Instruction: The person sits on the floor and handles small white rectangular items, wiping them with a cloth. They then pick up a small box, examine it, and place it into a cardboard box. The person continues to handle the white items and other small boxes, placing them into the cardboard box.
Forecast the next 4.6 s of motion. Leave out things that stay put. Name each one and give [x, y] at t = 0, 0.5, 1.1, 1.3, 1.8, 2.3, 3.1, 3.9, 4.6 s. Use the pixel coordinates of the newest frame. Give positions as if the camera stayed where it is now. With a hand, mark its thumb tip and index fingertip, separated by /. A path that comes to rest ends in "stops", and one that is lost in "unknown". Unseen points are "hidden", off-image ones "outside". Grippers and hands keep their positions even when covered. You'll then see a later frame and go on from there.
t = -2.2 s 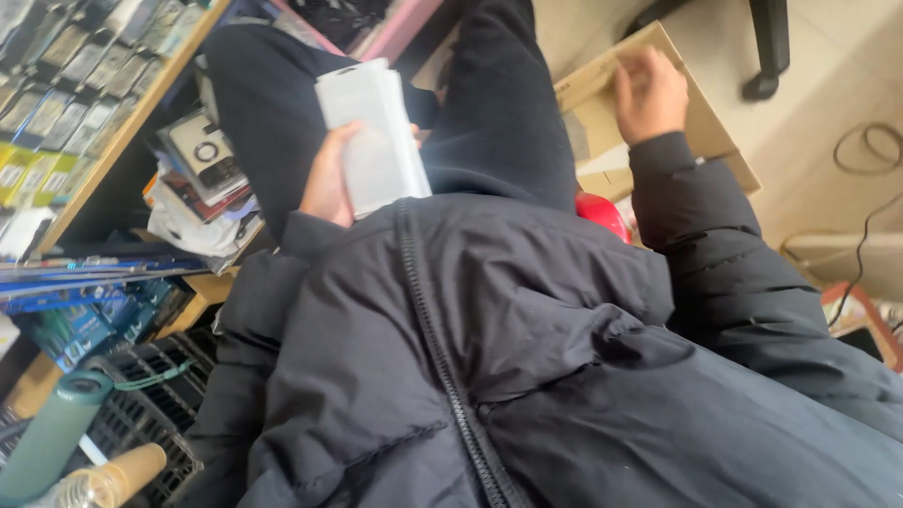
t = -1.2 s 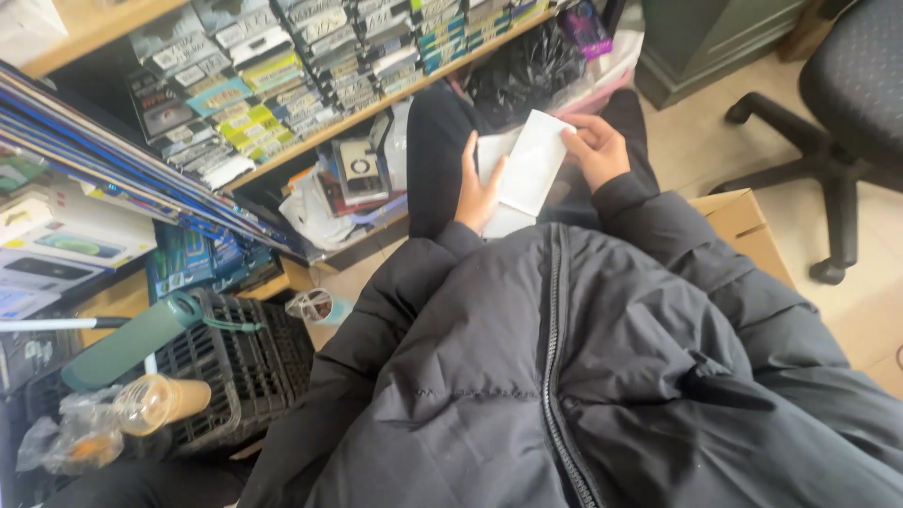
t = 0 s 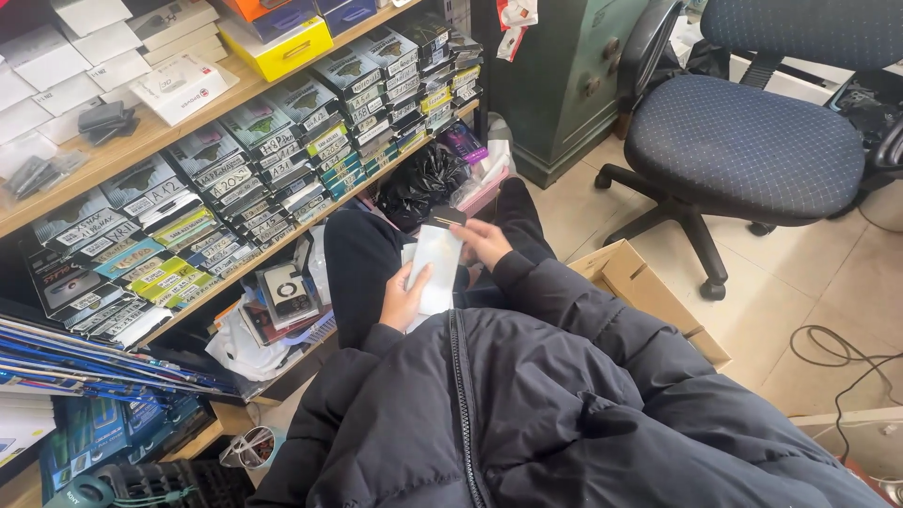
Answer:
stack of white sleeves: [433, 274] [426, 271] [425, 285] [426, 284] [427, 286] [431, 289] [427, 287] stops
black screen protector with gold print: [446, 219] [474, 206] [428, 241] [430, 236] [434, 240] [441, 241] [436, 236] [434, 239] [418, 234]
left hand: [438, 263]/[437, 270] [425, 260]/[426, 263] [412, 263]/[417, 264] [413, 261]/[420, 262] [416, 262]/[424, 266] [426, 260]/[434, 272] [414, 268]/[421, 269] [412, 266]/[418, 269] [407, 260]/[411, 256]
right hand: [454, 226]/[453, 229] [498, 196]/[492, 205] [430, 256]/[417, 239] [434, 250]/[425, 227] [435, 242]/[426, 223] [440, 243]/[435, 218] [429, 262]/[413, 249] [437, 249]/[427, 231] [428, 263]/[412, 258]

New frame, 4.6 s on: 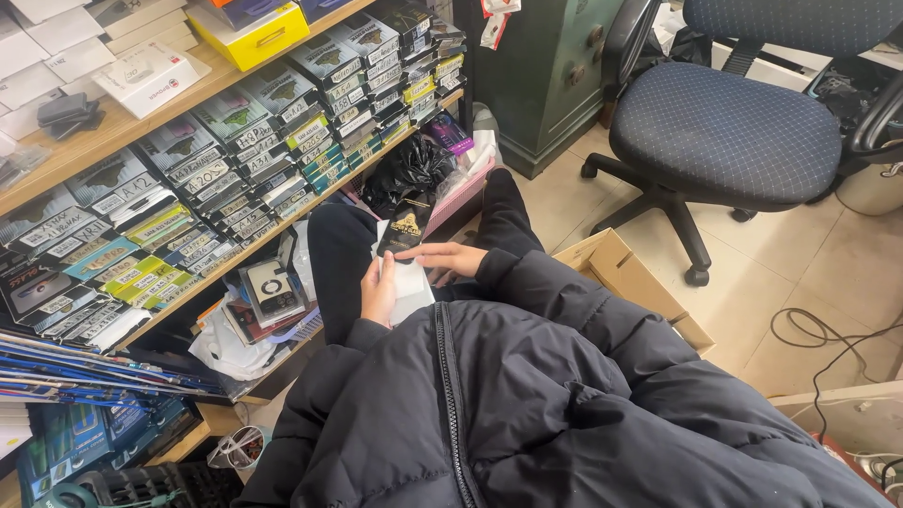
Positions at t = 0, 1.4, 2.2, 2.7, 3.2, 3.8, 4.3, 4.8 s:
black screen protector with gold print: [405, 227] [426, 235] [429, 236] [426, 232] [426, 235] [412, 241] [412, 233] [410, 233]
left hand: [395, 253]/[399, 250] [405, 257]/[413, 261] [409, 254]/[417, 261] [409, 253]/[415, 254] [407, 255]/[412, 254] [400, 253]/[404, 252] [396, 250]/[394, 252] [396, 249]/[395, 249]
right hand: [415, 256]/[399, 252] [421, 245]/[409, 228] [429, 227]/[427, 203] [431, 228]/[430, 202] [431, 230]/[430, 201] [422, 245]/[413, 222] stops

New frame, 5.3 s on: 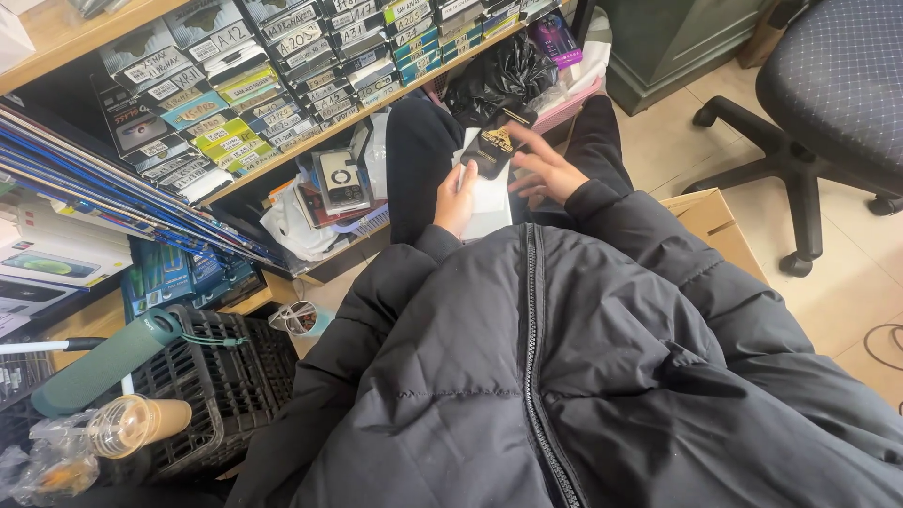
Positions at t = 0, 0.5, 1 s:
black screen protector with gold print: [497, 141] [507, 146] [515, 150]
left hand: [476, 158]/[472, 158] [483, 163]/[485, 163] [493, 164]/[491, 166]
right hand: [512, 157]/[504, 134] [526, 142]/[531, 112] [528, 140]/[532, 111]

